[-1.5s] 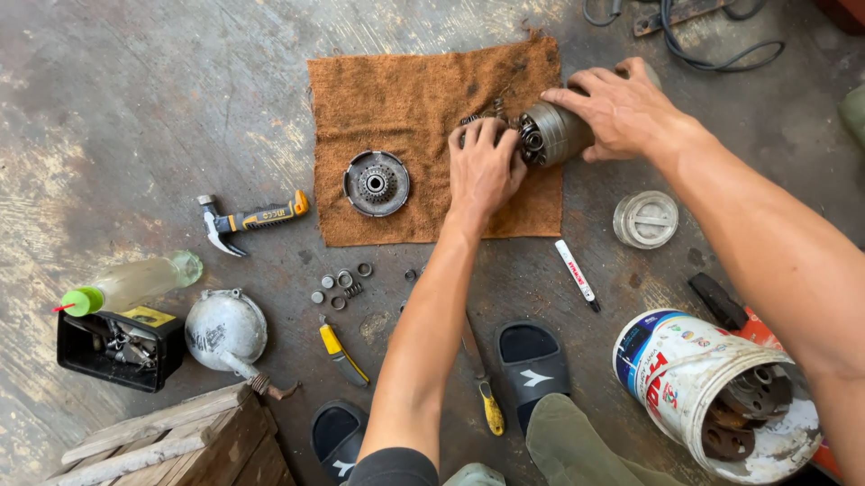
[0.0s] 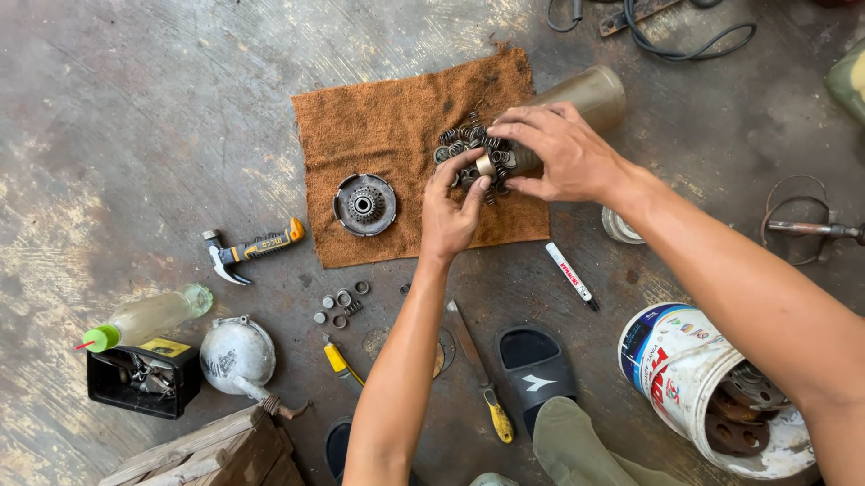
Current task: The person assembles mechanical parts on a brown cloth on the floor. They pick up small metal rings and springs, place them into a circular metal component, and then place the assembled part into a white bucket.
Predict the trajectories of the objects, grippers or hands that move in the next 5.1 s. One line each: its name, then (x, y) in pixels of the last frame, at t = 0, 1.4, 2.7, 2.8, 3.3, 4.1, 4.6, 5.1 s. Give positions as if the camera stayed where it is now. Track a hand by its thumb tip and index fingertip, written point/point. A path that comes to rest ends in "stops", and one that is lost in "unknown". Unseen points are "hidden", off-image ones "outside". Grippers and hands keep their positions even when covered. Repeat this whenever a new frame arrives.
translucent brownish plastic jar: (568, 113) (552, 131) (557, 133) (558, 131) (568, 127) stops
yellow brass bushing: hidden hidden (488, 168) (485, 167) (481, 167) (432, 133) (427, 150) (395, 172)
dull bronze bushing: (485, 165) hidden hidden hidden hidden (441, 175) stops
left hand: (486, 181)/(483, 153) (455, 171)/(441, 171) (482, 171)/(489, 156) (488, 167)/(488, 158) (484, 166)/(486, 162) (414, 114)/(429, 135) (419, 149)/(429, 151) (401, 169)/(380, 177)
right hand: (510, 183)/(492, 133) (570, 156)/(521, 105) (555, 185)/(517, 113) (541, 195)/(507, 116) (487, 184)/(475, 152) (494, 156)/(490, 89) (512, 162)/(503, 99) (391, 192)/(375, 161)

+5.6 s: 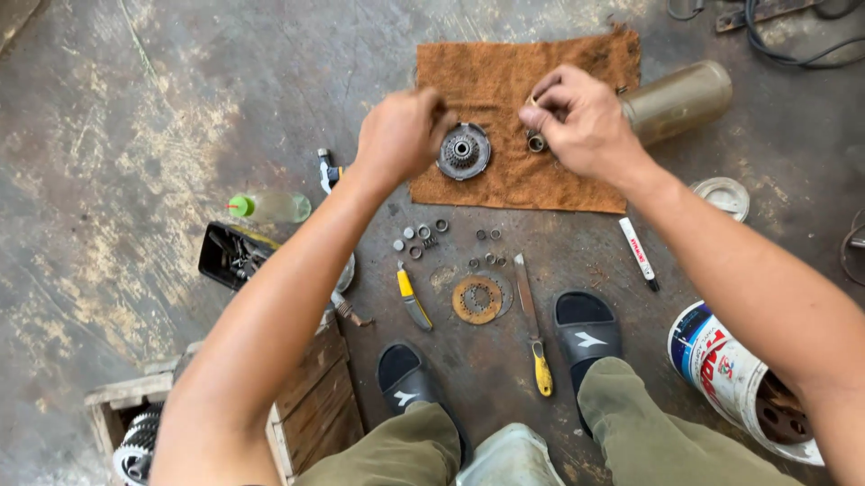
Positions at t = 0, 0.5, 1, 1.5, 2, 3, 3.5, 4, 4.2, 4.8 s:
round steel gear with flange: (462, 150) (472, 152) (451, 89) (461, 98) (448, 80) (411, 116) stops
perforated steel plate with hub: hidden hidden (480, 147) (480, 147) (480, 147) (483, 161) (477, 180) (502, 198) (475, 212) (464, 220)
yellow brass bushing: (532, 103) (541, 107) (553, 108) (554, 110) (557, 112) (564, 128) (556, 163) (558, 153) (552, 160) (529, 176)
left hand: (450, 112)/(434, 115) (467, 169)/(459, 146) (447, 103)/(429, 84) (458, 107)/(449, 95) (419, 83)/(438, 76) (491, 178)/(443, 148) (478, 183)/(468, 173) (499, 183)/(477, 159) (496, 201)/(455, 144) (491, 233)/(465, 147)
right hand: (527, 113)/(537, 128) (541, 122)/(543, 130) (557, 115)/(554, 129) (560, 119)/(554, 128) (561, 123)/(557, 131) (565, 139)/(558, 127) (563, 168)/(555, 170) (589, 142)/(569, 140) (585, 151)/(568, 124) (518, 205)/(525, 150)

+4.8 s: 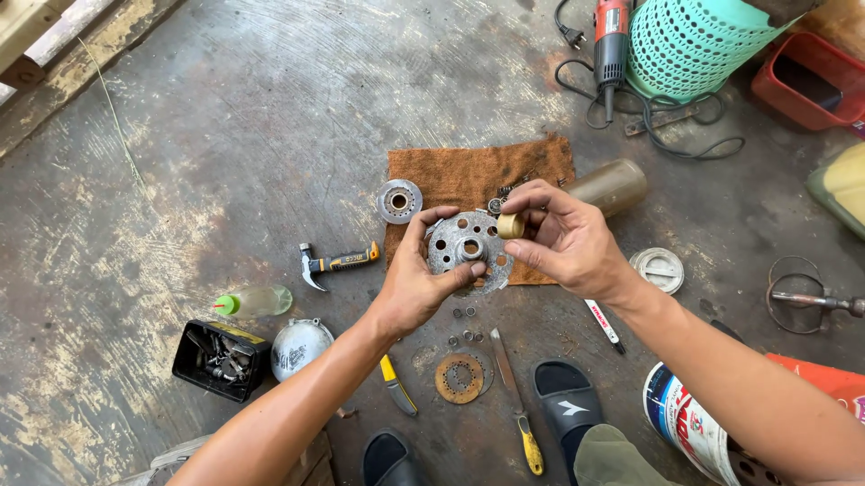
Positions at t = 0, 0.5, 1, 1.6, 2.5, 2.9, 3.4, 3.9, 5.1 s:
perforated steel plate with hub: (470, 251) (460, 249) (450, 247) (475, 243) (476, 241) (477, 239) (432, 228) (434, 233) (441, 234)
yellow brass bushing: (510, 225) (495, 243) (490, 245) (487, 262) (487, 261) (488, 259) (528, 188) (526, 263) (519, 268)
left hand: (485, 273)/(457, 214) (485, 267)/(451, 207) (468, 264)/(444, 199) (488, 272)/(469, 198) (489, 268)/(468, 200) (490, 264)/(469, 199) (442, 237)/(431, 217) (439, 250)/(434, 236) (443, 253)/(433, 239)
right hand: (504, 247)/(505, 208) (498, 259)/(490, 226) (497, 256)/(491, 235) (483, 269)/(476, 247) (482, 264)/(480, 247) (481, 266)/(480, 247) (524, 206)/(524, 175) (525, 273)/(524, 259) (542, 246)/(528, 223)

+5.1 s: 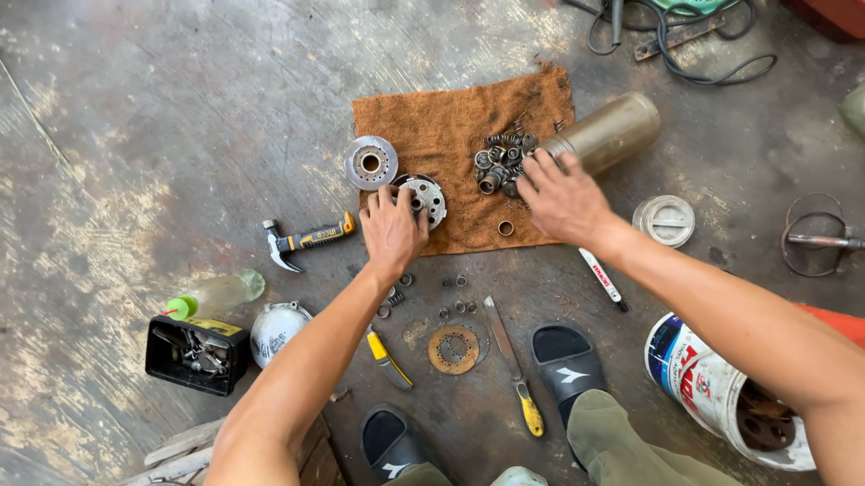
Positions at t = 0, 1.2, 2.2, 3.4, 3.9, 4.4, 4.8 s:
translucent brownish plastic jar: (600, 139) (603, 139) (615, 127) stops
perforated steel plate with hub: (419, 204) (439, 193) (439, 193) (439, 193) (434, 199) (435, 200) (443, 195)
dull bronze bushing: (489, 184) hidden (546, 180) stops
bunch of small springs and metal rings: (507, 162) (513, 157) (526, 149) stops
left hand: (423, 213)/(410, 197) (542, 156)/(542, 161) (542, 186)/(548, 188) (438, 193)/(442, 189) (429, 212)/(420, 196) (430, 207)/(416, 197) (441, 202)/(424, 194)
right hand: (538, 200)/(521, 174) (601, 179)/(570, 126) (552, 194)/(538, 170) (552, 198)/(534, 175) (548, 194)/(531, 172) (543, 197)/(528, 175) (544, 195)/(534, 170)

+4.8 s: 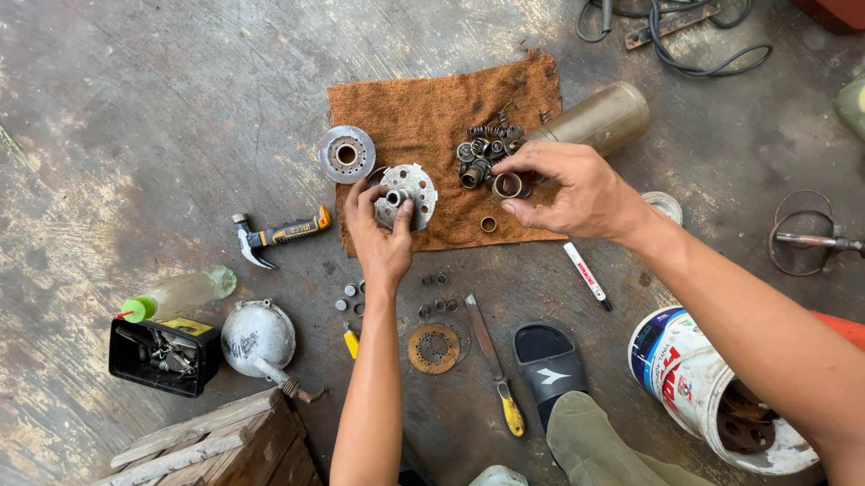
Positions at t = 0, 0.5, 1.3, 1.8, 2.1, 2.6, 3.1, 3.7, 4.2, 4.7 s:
perforated steel plate with hub: (403, 198) (450, 204) (460, 208) (463, 209) (463, 210) (462, 209) (350, 200) (388, 205) (394, 209) (400, 207)
dull bronze bushing: (508, 185) (480, 198) (473, 208) (469, 215) (471, 215) (469, 214) (499, 178) (512, 174) (529, 166) (504, 224)
left hand: (407, 200)/(390, 191) (463, 217)/(422, 186) (468, 229)/(436, 182) (472, 226)/(435, 187) (474, 225)/(437, 188) (473, 226)/(436, 191) (359, 208)/(340, 187) (397, 212)/(382, 196) (403, 221)/(387, 203) (421, 209)/(405, 186)
right hand: (508, 203)/(497, 175) (484, 216)/(468, 181) (485, 224)/(473, 195) (468, 231)/(468, 203) (470, 231)/(468, 203) (470, 229)/(467, 200) (495, 192)/(497, 162) (510, 188)/(510, 159) (524, 175)/(524, 153) (504, 234)/(510, 227)

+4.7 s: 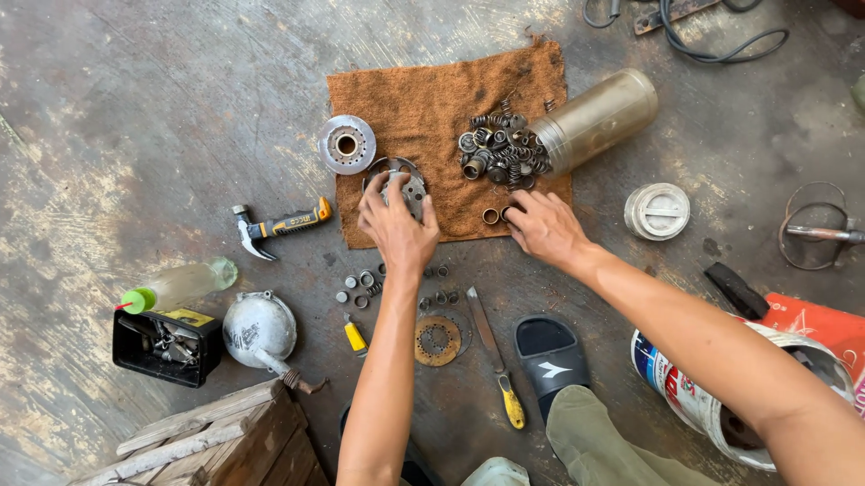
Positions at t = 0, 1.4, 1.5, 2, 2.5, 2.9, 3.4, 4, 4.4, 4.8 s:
translucent brownish plastic jar: (593, 123) (607, 105) (607, 105) (590, 101) (601, 98) (603, 98) (602, 104) (601, 104) (605, 104) (607, 109)
shiny brass bushing: hidden hidden hidden (554, 144) (564, 136) hidden hidden hidden hidden (523, 144)
bunch of small springs and metal rings: (501, 149) (501, 149) (501, 149) (497, 136) (508, 141) (509, 139) (500, 136) (503, 136) (512, 136) (520, 140)
left hand: (424, 199)/(407, 176) (524, 156)/(529, 136) (526, 158)/(529, 137) (518, 165)/(518, 144) (496, 155)/(499, 131) (509, 154)/(513, 134) (522, 160)/(558, 133) (532, 166)/(540, 149) (526, 156)/(534, 134) (524, 154)/(523, 125)
right hand: (508, 224)/(515, 217) (607, 92)/(654, 65) (600, 87)/(643, 55) (614, 70)/(623, 61) (634, 65)/(650, 53) (642, 62)/(651, 59) (641, 68)/(645, 69) (643, 66)/(644, 69) (639, 72)/(657, 70) (614, 92)/(636, 55)

